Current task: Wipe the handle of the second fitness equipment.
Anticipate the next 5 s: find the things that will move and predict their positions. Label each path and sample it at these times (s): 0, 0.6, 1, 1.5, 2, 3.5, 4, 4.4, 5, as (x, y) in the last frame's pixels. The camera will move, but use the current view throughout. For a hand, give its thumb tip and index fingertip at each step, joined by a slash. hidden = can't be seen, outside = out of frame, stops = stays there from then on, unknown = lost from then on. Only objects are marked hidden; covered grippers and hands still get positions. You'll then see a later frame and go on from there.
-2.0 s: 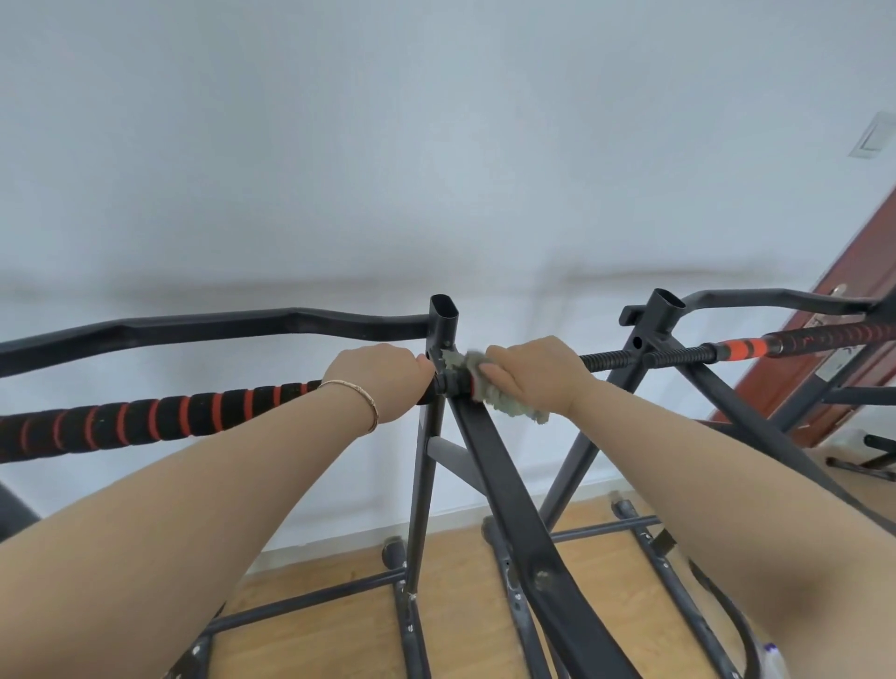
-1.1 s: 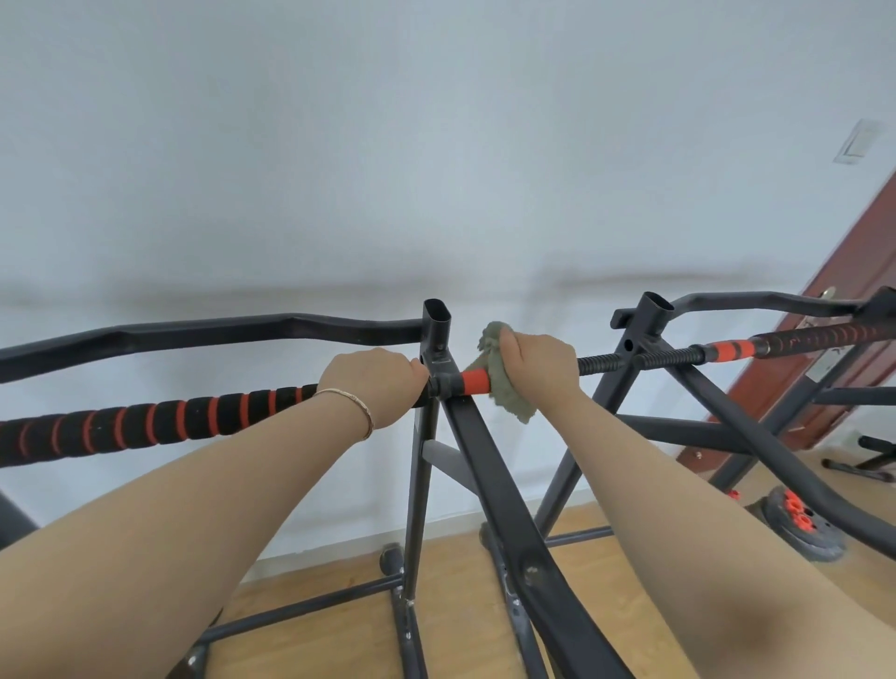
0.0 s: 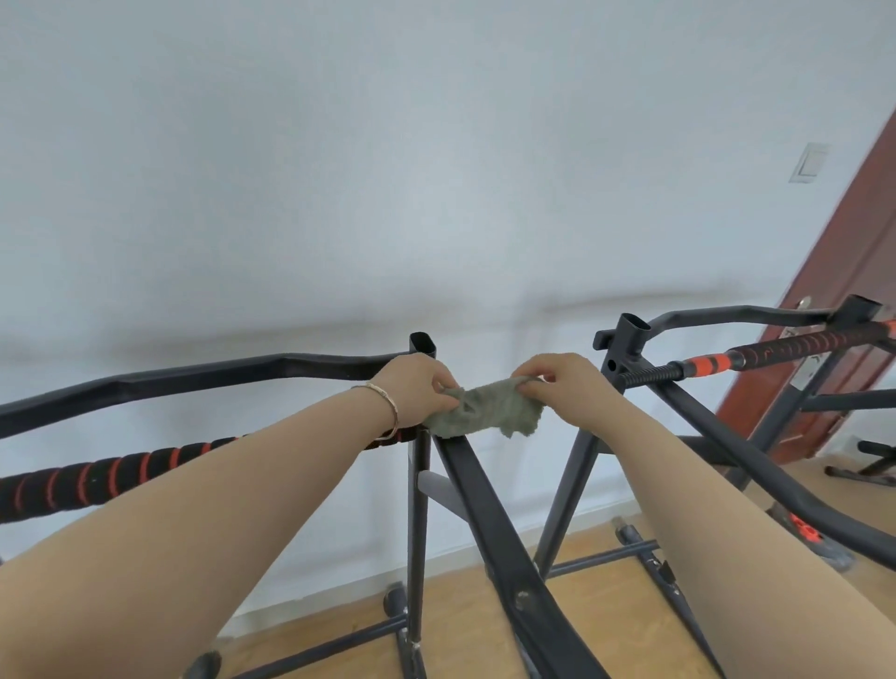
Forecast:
green cleaning cloth: (487, 409) (455, 363) (415, 383) (396, 420) (395, 449) (408, 442) (414, 445) (400, 418) (394, 418)
black and red foam-grip barbell bar: (217, 454) (217, 454) (217, 454) (217, 454) (224, 446) (221, 440) (203, 447) (205, 398) (222, 445)
left hand: (456, 397)/(455, 394) (406, 367)/(414, 343) (361, 364)/(361, 367) (392, 348)/(370, 314) (431, 425)/(395, 425) (451, 418)/(421, 419) (455, 403)/(435, 406) (385, 399)/(422, 380) (412, 429)/(387, 419)
right hand: (526, 383)/(514, 384) (497, 317)/(490, 324) (467, 365)/(464, 369) (460, 421)/(478, 437) (472, 391)/(477, 399) (463, 395)/(505, 406) (485, 404)/(491, 397) (482, 403)/(496, 402) (462, 383)/(496, 402)

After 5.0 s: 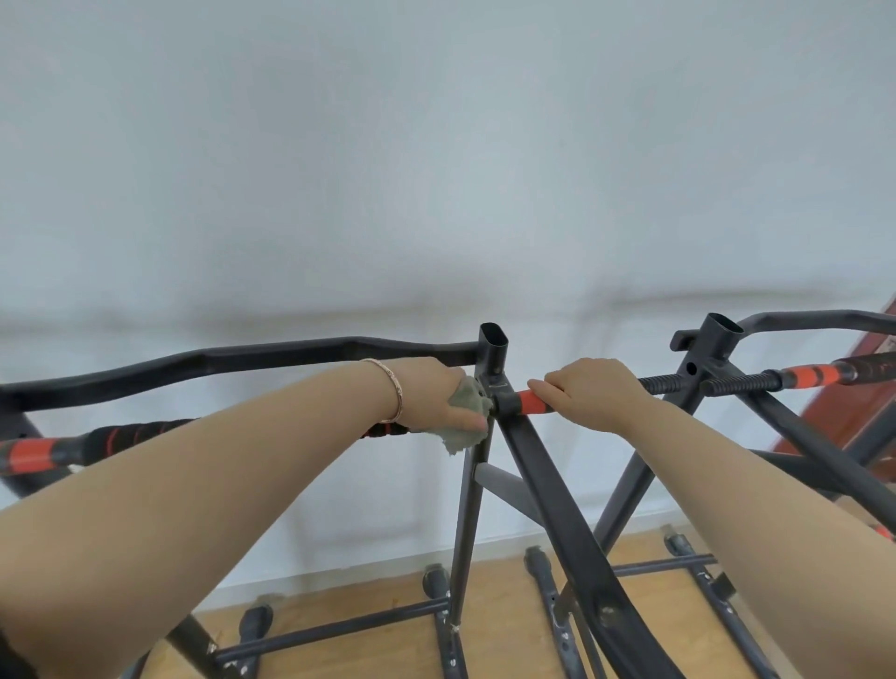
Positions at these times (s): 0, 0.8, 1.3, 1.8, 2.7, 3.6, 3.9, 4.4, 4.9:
green cleaning cloth: (466, 410) (448, 407) (411, 386) (409, 479) (428, 450) (453, 420) (421, 431) (395, 446) (397, 411)
black and red foam-grip barbell bar: (301, 424) (305, 438) (305, 438) (305, 438) (282, 446) (290, 426) (289, 431) (292, 431) (296, 422)
left hand: (487, 424)/(457, 410) (431, 399)/(426, 386) (371, 370)/(376, 339) (386, 400)/(376, 380) (446, 371)/(423, 368) (464, 426)/(420, 415) (431, 421)/(391, 420) (431, 433)/(394, 424) (406, 428)/(375, 411)
right hand: (534, 378)/(569, 400) (469, 407)/(485, 396) (467, 369)/(464, 360) (486, 396)/(485, 394) (477, 411)/(480, 435) (485, 373)/(501, 394) (493, 375)/(503, 392) (478, 364)/(493, 391) (441, 379)/(452, 394)

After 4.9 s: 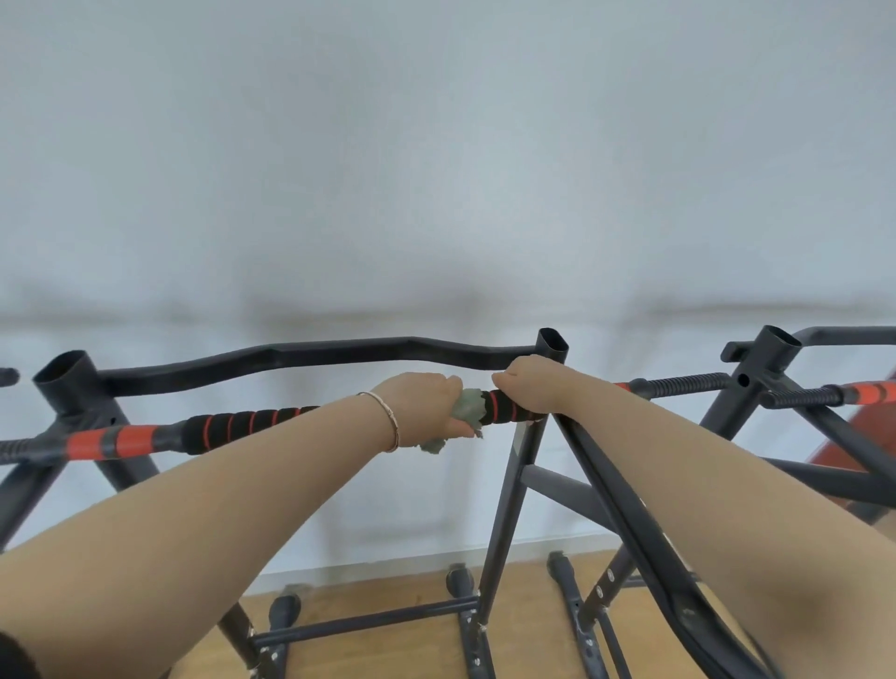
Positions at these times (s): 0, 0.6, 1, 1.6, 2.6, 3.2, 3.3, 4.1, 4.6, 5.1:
green cleaning cloth: (463, 410) (444, 430) (426, 415) (425, 405) (398, 429) (396, 428) (409, 401) (421, 399) (422, 396) (435, 391)
black and red foam-grip barbell bar: (364, 417) (369, 409) (371, 410) (361, 406) (357, 403) (363, 402) (366, 398) (373, 396) (357, 395) (369, 393)
left hand: (472, 427)/(441, 409) (473, 419)/(445, 405) (445, 426)/(412, 405) (426, 419)/(403, 400) (428, 420)/(409, 408) (430, 422)/(406, 413) (416, 420)/(400, 412) (422, 412)/(402, 383) (418, 326)/(433, 369) (442, 393)/(434, 367)
right hand: (501, 381)/(514, 396) (507, 414)/(512, 404) (473, 399)/(482, 399) (464, 383)/(484, 403) (453, 408)/(485, 386) (446, 406)/(481, 389) (440, 390)/(481, 400) (450, 369)/(479, 397) (462, 350)/(491, 375) (481, 352)/(500, 375)

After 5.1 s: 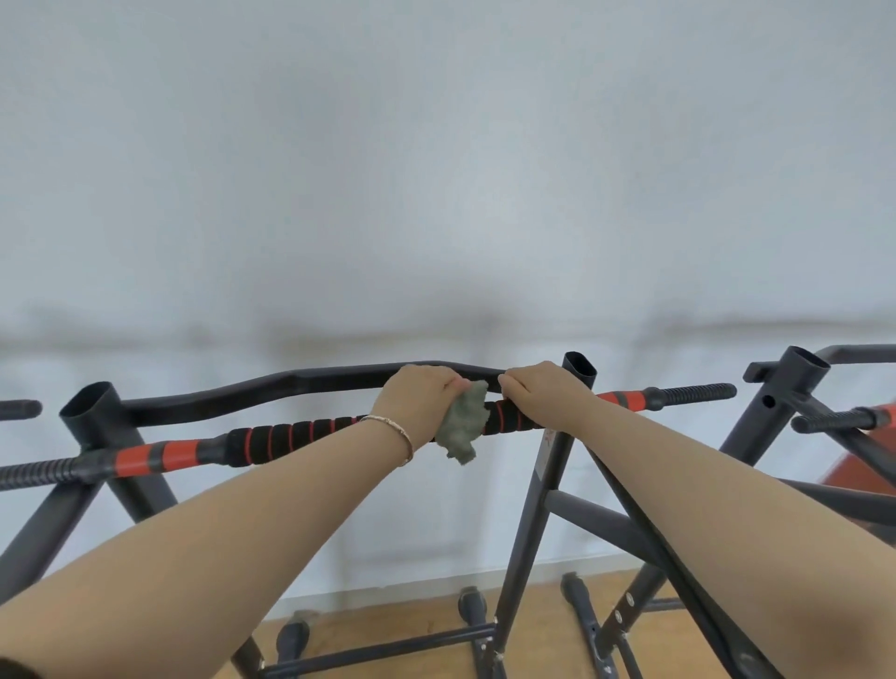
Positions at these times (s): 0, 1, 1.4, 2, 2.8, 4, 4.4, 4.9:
green cleaning cloth: (463, 419) (446, 450) (442, 446) (441, 445) (426, 434) (405, 457) (423, 401) (391, 408)
black and red foam-grip barbell bar: (406, 426) (415, 421) (415, 418) (394, 427) (387, 438) (380, 441) (384, 442) (328, 493)
left hand: (472, 421)/(461, 394) (482, 435)/(450, 432) (478, 435)/(446, 421) (477, 434)/(446, 428) (441, 436)/(398, 437) (444, 415)/(404, 435) (431, 402)/(399, 414) (376, 398)/(380, 374)
right hand: (508, 377)/(527, 400) (493, 405)/(522, 415) (514, 407)/(502, 394) (510, 413)/(511, 409) (470, 407)/(494, 415) (485, 421)/(488, 425) (465, 397)/(485, 425) (404, 393)/(405, 392)

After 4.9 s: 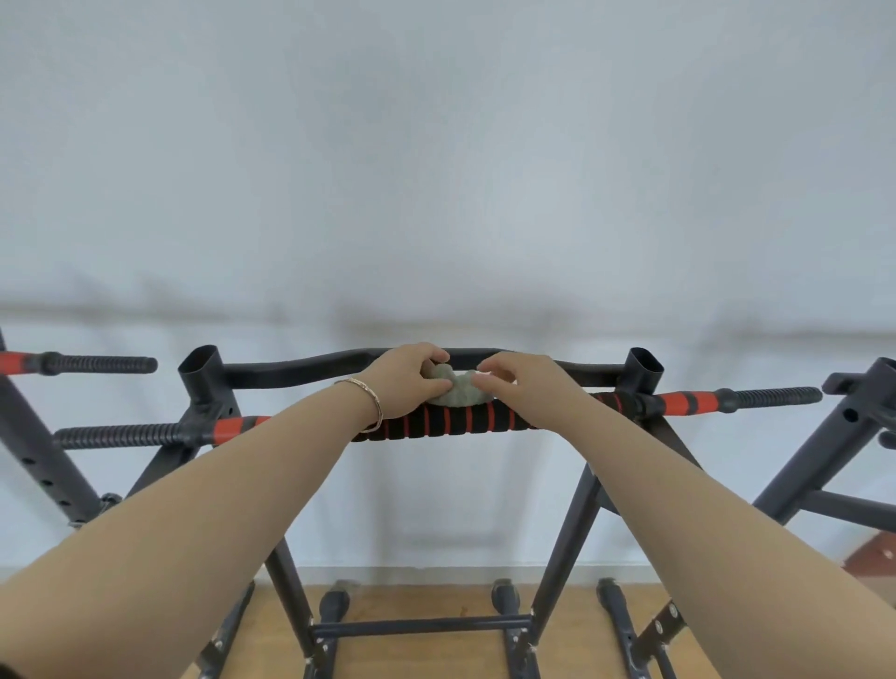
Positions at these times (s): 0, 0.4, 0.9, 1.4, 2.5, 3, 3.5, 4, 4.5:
green cleaning cloth: (459, 388) (445, 385) (442, 380) (453, 358) (468, 455) (468, 451) (470, 443) (469, 436) (466, 432)
black and red foam-grip barbell bar: (455, 417) (455, 417) (455, 417) (455, 417) (455, 417) (504, 428) (500, 413) stops
left hand: (445, 378)/(449, 356) (444, 374)/(447, 345) (429, 376)/(427, 368) (431, 350)/(430, 322) (473, 412)/(462, 382) (497, 440)/(453, 440) (493, 427)/(451, 424) (494, 417)/(445, 434) (489, 396)/(443, 435)
right hand: (475, 374)/(473, 375) (478, 389)/(477, 395) (487, 374)/(482, 376) (508, 316)/(500, 303) (499, 390)/(510, 398) (543, 425)/(548, 431) (514, 389)/(545, 421) (514, 393)/(541, 430) (524, 391)/(552, 423)

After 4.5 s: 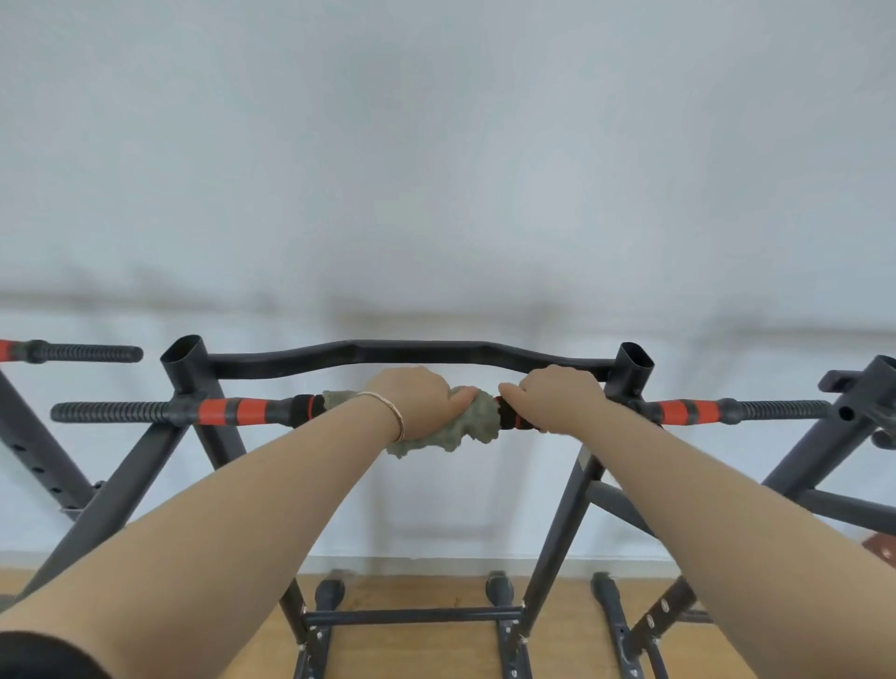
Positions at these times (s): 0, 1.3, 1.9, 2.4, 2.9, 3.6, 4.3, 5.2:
green cleaning cloth: (451, 426) (450, 416) (438, 403) (425, 410) (434, 407) (411, 418) (383, 419) (368, 404)
black and red foam-grip barbell bar: (468, 412) (465, 411) (464, 403) (458, 401) (460, 404) (456, 407) (451, 409) (444, 402)
left hand: (474, 390)/(428, 428) (441, 379)/(408, 416) (438, 389)/(440, 368) (443, 383)/(404, 402) (411, 387)/(408, 393) (414, 372)/(389, 407) (388, 373)/(361, 401) (324, 432)/(345, 383)
right hand: (510, 385)/(539, 418) (497, 389)/(509, 423) (515, 396)/(516, 398) (515, 406)/(515, 409) (502, 400)/(504, 400) (490, 411)/(490, 405) (463, 389)/(491, 419) (451, 380)/(481, 406)

